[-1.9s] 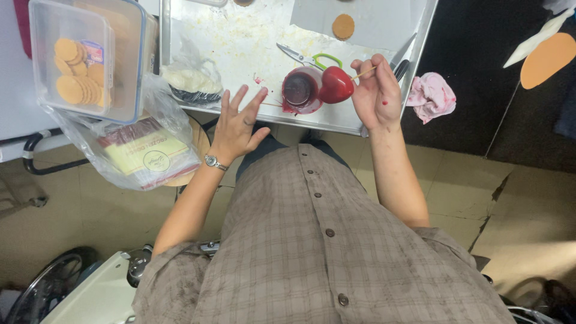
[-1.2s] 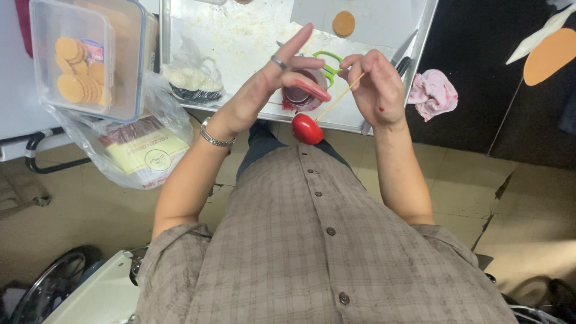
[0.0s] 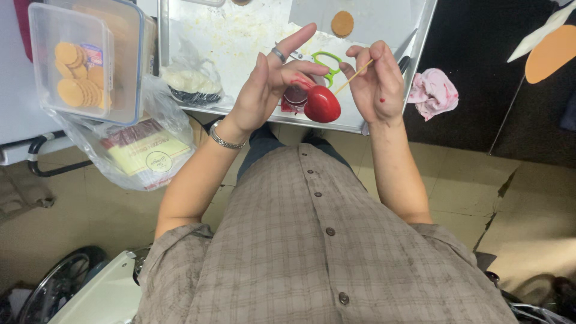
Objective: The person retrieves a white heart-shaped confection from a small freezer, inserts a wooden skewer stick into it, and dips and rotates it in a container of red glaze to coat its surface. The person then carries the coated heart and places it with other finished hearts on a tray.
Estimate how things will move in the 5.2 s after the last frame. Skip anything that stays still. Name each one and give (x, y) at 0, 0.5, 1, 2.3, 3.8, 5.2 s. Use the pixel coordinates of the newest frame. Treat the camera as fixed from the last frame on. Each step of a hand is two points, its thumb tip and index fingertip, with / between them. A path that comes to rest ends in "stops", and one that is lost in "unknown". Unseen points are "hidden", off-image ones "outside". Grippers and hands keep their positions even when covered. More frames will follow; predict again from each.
red glazed heart on a stick: (322, 104) (317, 89) (324, 94) (341, 89) (317, 38) (338, 103)
left hand: (259, 54)/(307, 32) (259, 46)/(312, 33) (271, 64)/(322, 41) (285, 127)/(289, 101) (310, 132)/(311, 105) (258, 85)/(319, 90)
right hand: (381, 54)/(375, 58) (378, 55)/(370, 54) (372, 58)/(364, 56) (379, 67)/(375, 65) (386, 72)/(379, 68) (376, 65)/(369, 67)

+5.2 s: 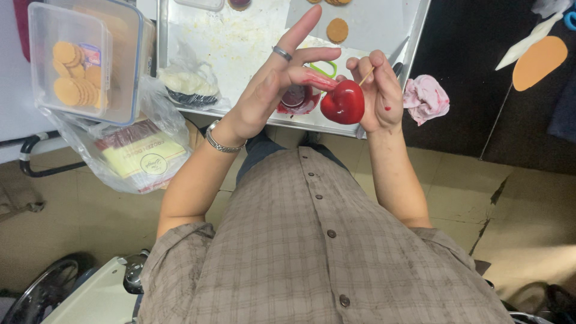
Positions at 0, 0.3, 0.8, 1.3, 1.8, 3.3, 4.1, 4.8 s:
red glazed heart on a stick: (343, 103) (339, 78) (344, 67) (343, 67) (354, 48) (352, 43) (340, 48) (318, 53)
left hand: (269, 76)/(328, 85) (263, 72)/(290, 16) (257, 65)/(287, 13) (258, 62)/(290, 7) (285, 95)/(306, 27) (310, 130)/(283, 73) (273, 144)/(288, 118) (276, 129)/(301, 106)
right hand: (382, 65)/(375, 66) (382, 62)/(375, 58) (371, 70)/(351, 51) (373, 74)/(351, 55) (373, 72)/(355, 48) (377, 76)/(376, 69) (368, 82)/(365, 77) (354, 81)/(350, 78)

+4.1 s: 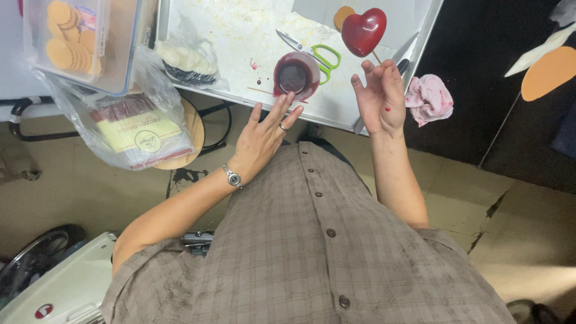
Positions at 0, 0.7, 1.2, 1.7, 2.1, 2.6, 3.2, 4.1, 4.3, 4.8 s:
red glazed heart on a stick: (364, 31) (338, 36) (334, 36) (325, 30) (319, 33) (323, 37) (344, 50) (467, 154) (530, 206) outside
measuring cup of red glaze: (296, 76) (296, 76) (277, 79) (284, 88) (288, 86) (284, 85) (278, 86) hidden hidden hidden
left hand: (280, 131)/(299, 104) (285, 115)/(314, 92) (289, 127)/(314, 104) (268, 137)/(288, 111) (259, 142)/(273, 118) (287, 135)/(263, 92) (287, 139)/(276, 114) (467, 180)/(478, 175) (511, 216)/(524, 213) outside
right hand: (390, 71)/(387, 67) (374, 70)/(371, 66) (369, 72)/(366, 68) (366, 69)/(362, 64) (361, 72)/(356, 67) (360, 77)/(356, 73) (373, 89)/(370, 86) (438, 176)/(442, 168) (479, 203)/(482, 192) (546, 266)/(551, 254)

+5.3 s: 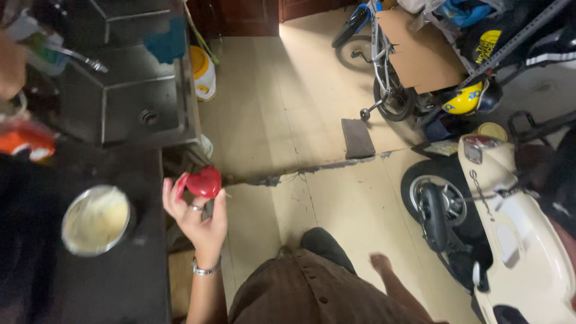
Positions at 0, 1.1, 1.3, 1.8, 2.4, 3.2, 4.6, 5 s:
red glazed heart on a stick: (204, 183) (232, 7) outside outside outside (257, 4) (301, 49) (317, 135)
dark red wooden door: (248, 16) (248, 16) (248, 16) outside outside outside hidden hidden
left hand: (224, 192)/(213, 193) (245, 11)/(242, 18) (244, 2)/(241, 7) outside outside (267, 4)/(270, 5) (304, 43)/(307, 41) (311, 124)/(315, 123)
right hand: (365, 256)/(369, 258) outside outside outside outside outside (264, 53)/(256, 58) (268, 121)/(267, 127)

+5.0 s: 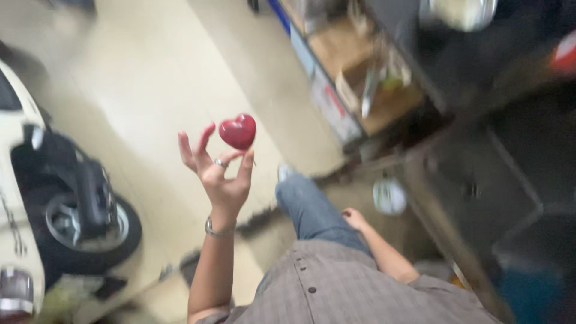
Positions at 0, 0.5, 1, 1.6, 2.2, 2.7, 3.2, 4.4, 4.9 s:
red glazed heart on a stick: (238, 131) outside outside outside outside outside outside outside outside
left hand: (253, 153)/(247, 155) (149, 11)/(139, 8) outside outside outside outside outside outside outside
right hand: (327, 206)/(325, 200) (256, 18)/(255, 16) outside outside outside outside outside outside outside

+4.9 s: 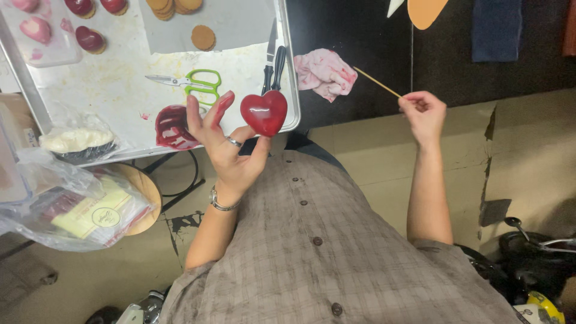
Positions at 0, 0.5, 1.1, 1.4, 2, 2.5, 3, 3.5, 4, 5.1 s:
red glazed heart on a stick: (264, 112) (277, 108) (293, 115) (319, 121) (322, 123) (323, 127) (323, 127) (333, 131) (336, 135) (338, 147)
bare wooden skewer: (380, 84) (379, 69) (402, 66) (462, 199) (442, 203) (446, 211) (448, 207) (455, 205) (473, 206) (464, 224)
left hand: (267, 133)/(260, 135) (278, 133)/(271, 134) (286, 144)/(279, 147) (303, 148)/(296, 150) (304, 150)/(297, 154) (305, 153)/(298, 157) (305, 152)/(298, 155) (306, 151)/(301, 154) (305, 147)/(301, 152) (306, 153)/(301, 158)
right hand: (399, 93)/(401, 92) (392, 62)/(397, 60) (398, 55)/(401, 57) (501, 231)/(485, 189) (458, 232)/(467, 194) (475, 243)/(473, 204) (469, 234)/(472, 200) (480, 237)/(468, 189) (512, 248)/(476, 194) (512, 268)/(467, 214)

